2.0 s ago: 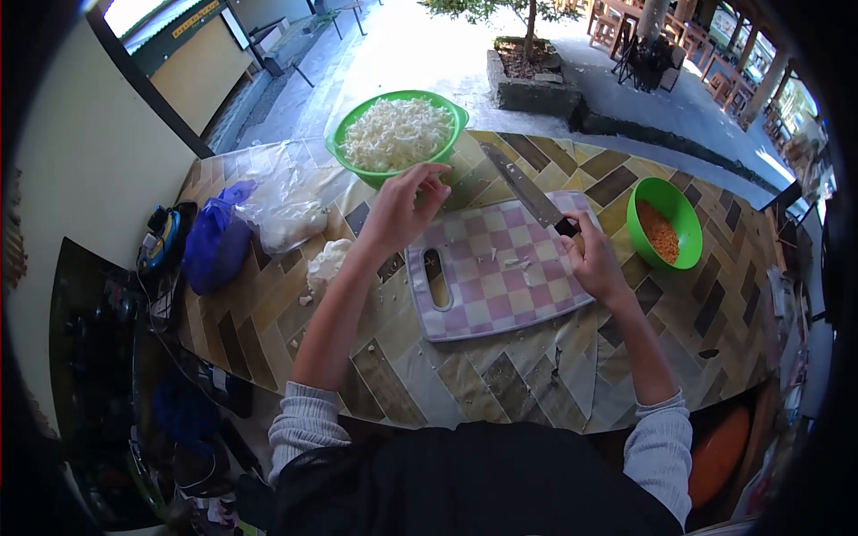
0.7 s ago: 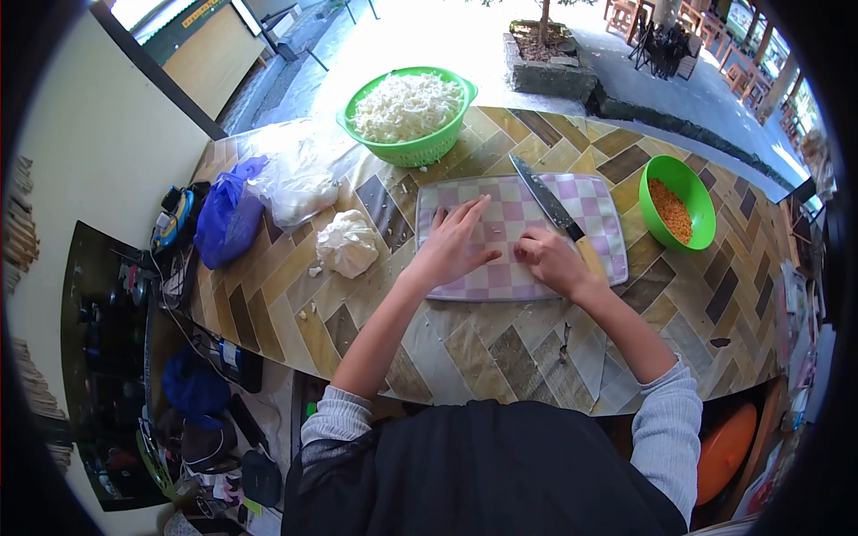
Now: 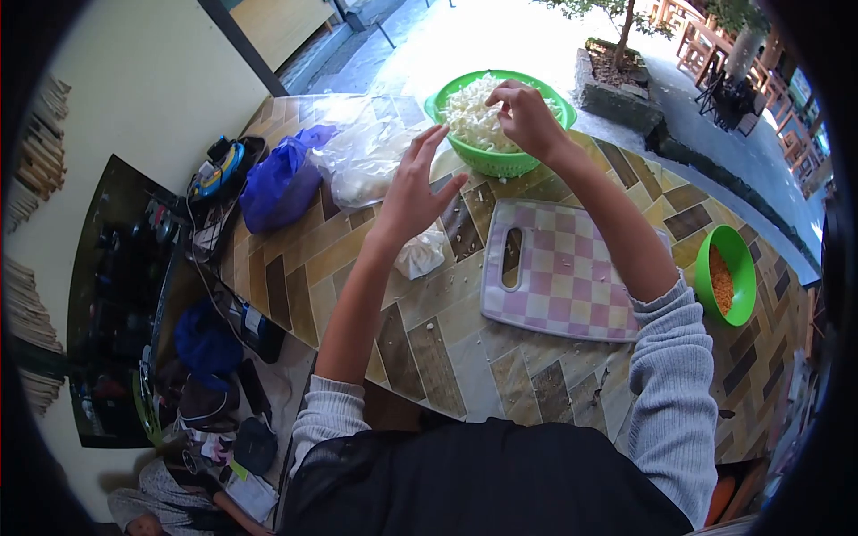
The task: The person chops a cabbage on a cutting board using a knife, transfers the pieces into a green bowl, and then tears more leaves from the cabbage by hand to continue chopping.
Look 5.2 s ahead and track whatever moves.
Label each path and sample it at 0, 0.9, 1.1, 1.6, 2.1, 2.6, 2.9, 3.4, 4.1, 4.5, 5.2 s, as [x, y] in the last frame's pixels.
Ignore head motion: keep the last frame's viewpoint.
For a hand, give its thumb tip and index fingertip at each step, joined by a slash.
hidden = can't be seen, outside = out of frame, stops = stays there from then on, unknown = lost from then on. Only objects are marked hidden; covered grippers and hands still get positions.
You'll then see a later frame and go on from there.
white cabbage head: [420, 251] [408, 239] [438, 235] [580, 281] [574, 292] [571, 294] [570, 292] [575, 292] [577, 270] [571, 273] [569, 270]
left hand: [464, 176]/[445, 126] [431, 258]/[394, 200] [423, 234]/[429, 197] [545, 245]/[573, 244] [559, 287]/[553, 234] [568, 302]/[555, 238] [570, 308]/[558, 240] [569, 297]/[557, 241] [543, 253]/[532, 230] stops
right hand: [498, 111]/[487, 106] [445, 217]/[434, 198] [488, 222]/[481, 193] [585, 290]/[601, 255] [574, 307]/[596, 260] [577, 296]/[595, 255] [580, 282]/[587, 264] [597, 266]/[594, 262] [593, 276]/[593, 256] [576, 291]/[594, 265] [573, 289]/[582, 285]

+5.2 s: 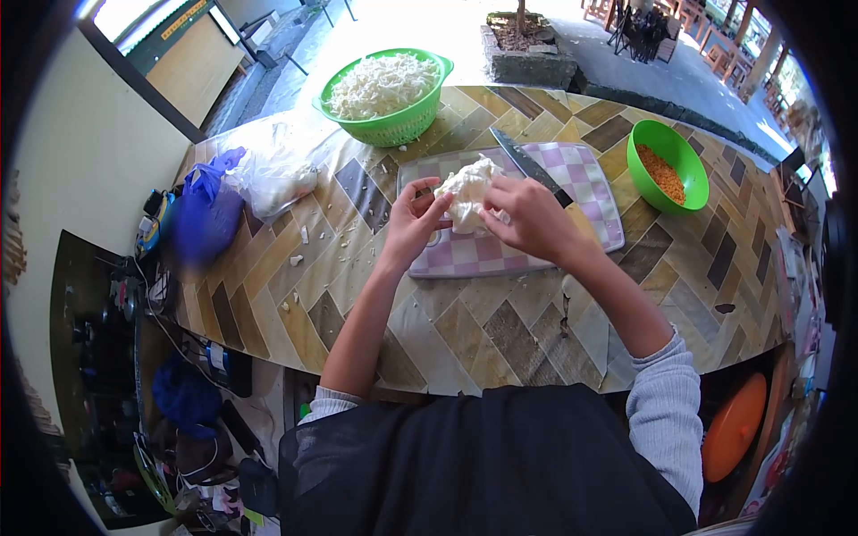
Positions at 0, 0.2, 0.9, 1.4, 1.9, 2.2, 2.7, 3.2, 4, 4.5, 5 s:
white cabbage head: [469, 193] [469, 195] [469, 199] [473, 198] [472, 199] [479, 198] [494, 203] [481, 206] [478, 209] [476, 208] [466, 195]
left hand: [448, 194]/[438, 181] [447, 194]/[438, 182] [448, 194]/[441, 182] [450, 195]/[442, 184] [451, 197]/[441, 184] [456, 201]/[444, 183] [469, 213]/[450, 183] [473, 215]/[444, 179] [466, 225]/[445, 179] [465, 227]/[447, 179] [472, 218]/[443, 165]
right hand: [486, 215]/[495, 209] [489, 211]/[497, 207] [493, 209]/[487, 197] [490, 190]/[497, 186] [489, 193]/[501, 187] [490, 191]/[518, 176] [511, 199]/[505, 194] [505, 201]/[510, 198] [494, 200]/[492, 188] [501, 194]/[496, 188] [494, 204]/[489, 174]

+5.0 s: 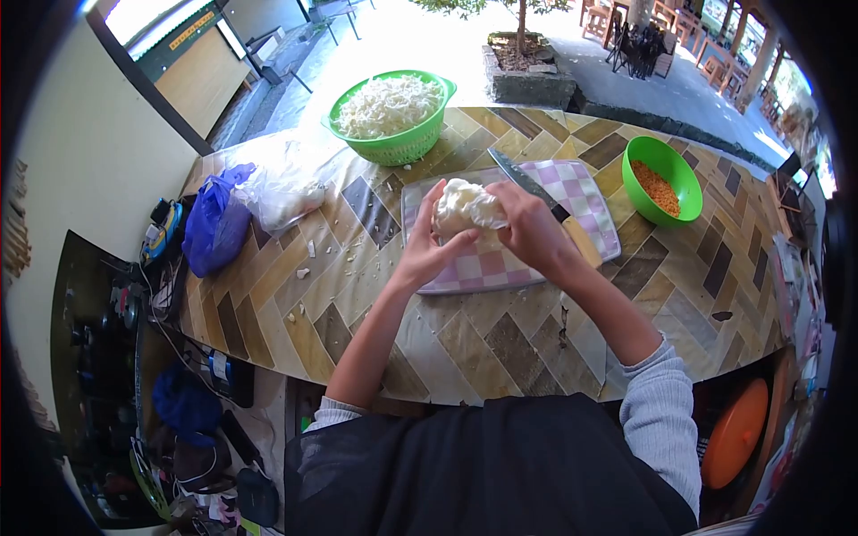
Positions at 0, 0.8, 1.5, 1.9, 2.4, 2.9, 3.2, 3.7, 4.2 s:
white cabbage head: [468, 212] [467, 221] [457, 220] [452, 213] [452, 214] [451, 214] [448, 211] [454, 221] [468, 229]
bunch of torn cabbage leaves: hidden hidden [535, 170] [529, 191] [529, 191] [529, 191] [529, 191] [529, 191] [517, 200]
left hand: [474, 233]/[446, 183] [474, 233]/[443, 180] [459, 224]/[436, 180] [446, 213]/[431, 186] [449, 217]/[431, 187] [454, 221]/[434, 184] [449, 218]/[433, 185] [456, 231]/[440, 182] [474, 247]/[451, 180]
right hand: [495, 220]/[489, 191] [494, 227]/[482, 196] [529, 187]/[530, 161] [473, 242]/[474, 190] [487, 233]/[464, 190] [494, 221]/[470, 193] [493, 208]/[471, 189] [497, 194]/[481, 190] [519, 208]/[499, 172]

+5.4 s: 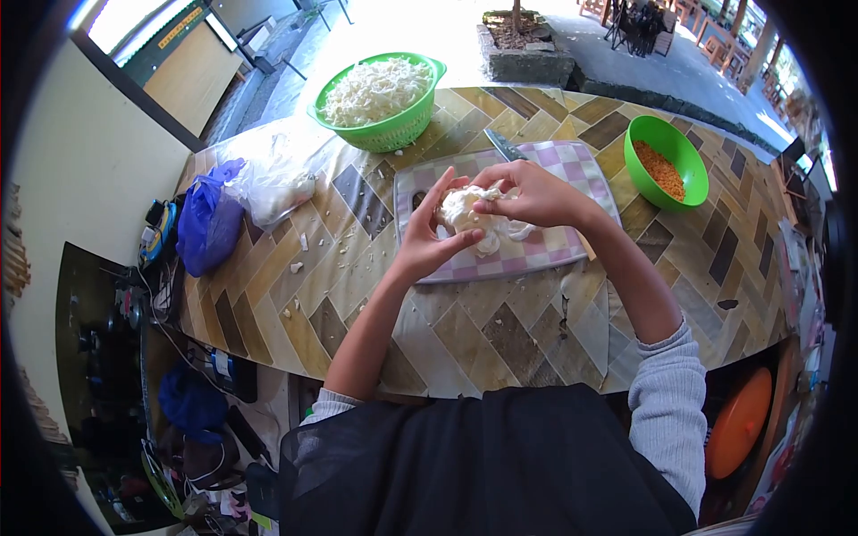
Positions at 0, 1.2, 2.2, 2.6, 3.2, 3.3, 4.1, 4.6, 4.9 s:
white cabbage head: [468, 213] [474, 209] [462, 205] [403, 183] [348, 220] [348, 227] [336, 211] stops
bunch of torn cabbage leaves: [516, 225] [516, 225] [516, 225] [519, 193] [516, 204] [517, 209] [521, 158] [456, 198] [447, 217]
small cabbage leaf piece: hidden hidden hidden hidden [456, 220] [456, 220] [459, 220] [396, 201] [392, 208]
left hand: [480, 235]/[451, 169] [474, 226]/[450, 165] [456, 213]/[442, 166] [363, 186]/[385, 157] [363, 215]/[314, 173] [364, 226]/[308, 175] [468, 235]/[465, 207] [372, 198]/[395, 188] [366, 210]/[390, 202]
right hand: [476, 210]/[473, 196] [499, 198]/[484, 193] [502, 179]/[489, 185] [517, 185]/[509, 164] [522, 205]/[513, 165] [519, 220]/[505, 174] [518, 176]/[504, 145] [463, 215]/[443, 173] [429, 214]/[420, 176]

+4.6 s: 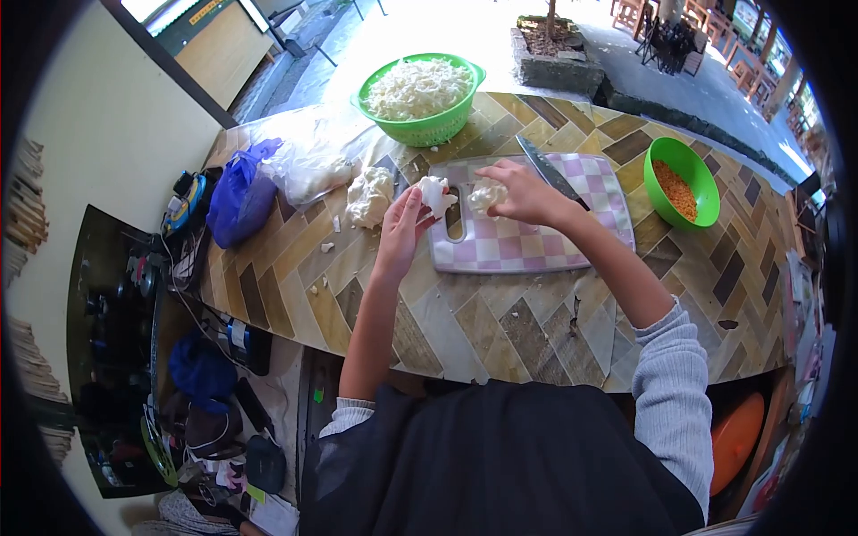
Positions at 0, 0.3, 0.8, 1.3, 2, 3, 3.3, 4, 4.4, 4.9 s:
kitchen knife with wooden handle: [559, 185] [559, 185] [559, 185] [581, 203] [590, 216] [589, 210] [580, 215] [591, 211] [582, 207] [583, 210]
bunch of torn cabbage leaves: [487, 197] [479, 213] [499, 196] stops
small cabbage leaf piece: [434, 194] [430, 200] [502, 200] [544, 229] [557, 216] stops
left hand: [412, 189]/[433, 182] [405, 199]/[427, 194] [489, 203]/[493, 193] [534, 238]/[539, 219] [548, 233]/[553, 218] [550, 232]/[553, 217] [548, 233]/[551, 217] [545, 229]/[553, 214] [550, 226]/[551, 213] [554, 227]/[553, 213]
right hand: [492, 213]/[477, 173] [463, 209]/[458, 174] [522, 202]/[524, 201] [591, 236]/[593, 217] [583, 242]/[586, 252] [574, 243]/[577, 263] [561, 252]/[571, 266] [572, 248]/[579, 263] [565, 243]/[571, 259] [564, 250]/[572, 264]

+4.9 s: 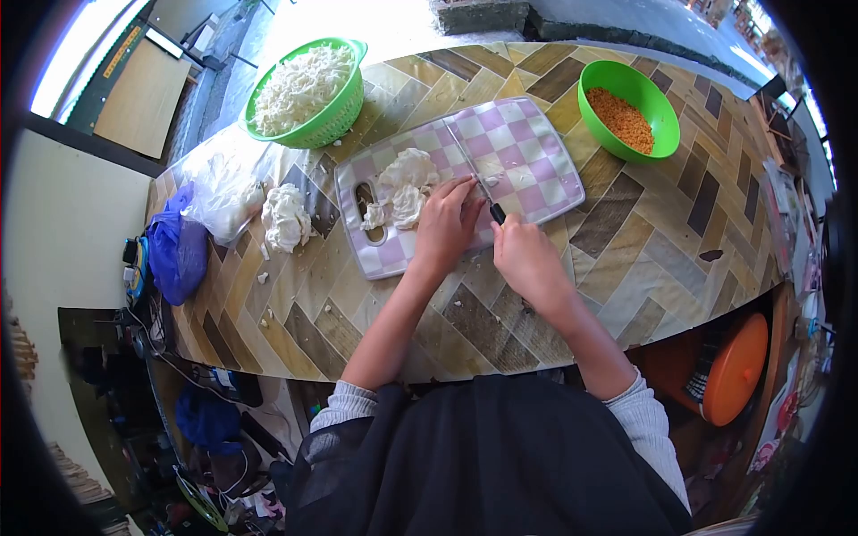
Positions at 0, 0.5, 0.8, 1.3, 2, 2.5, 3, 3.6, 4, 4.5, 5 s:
left hand: [477, 199]/[473, 183] [468, 203]/[468, 189] [470, 203]/[469, 191] [470, 202]/[469, 189] [472, 202]/[470, 187] [468, 202]/[468, 190] [466, 204]/[463, 192] stops
right hand: [494, 224]/[509, 235] [494, 239]/[510, 246] [507, 226]/[516, 244] [493, 232]/[507, 241] [502, 221]/[517, 233] [501, 212]/[515, 229] [484, 229]/[501, 239] [488, 230]/[502, 246] [485, 220]/[497, 234] [481, 235]/[496, 246] [482, 225]/[497, 238]

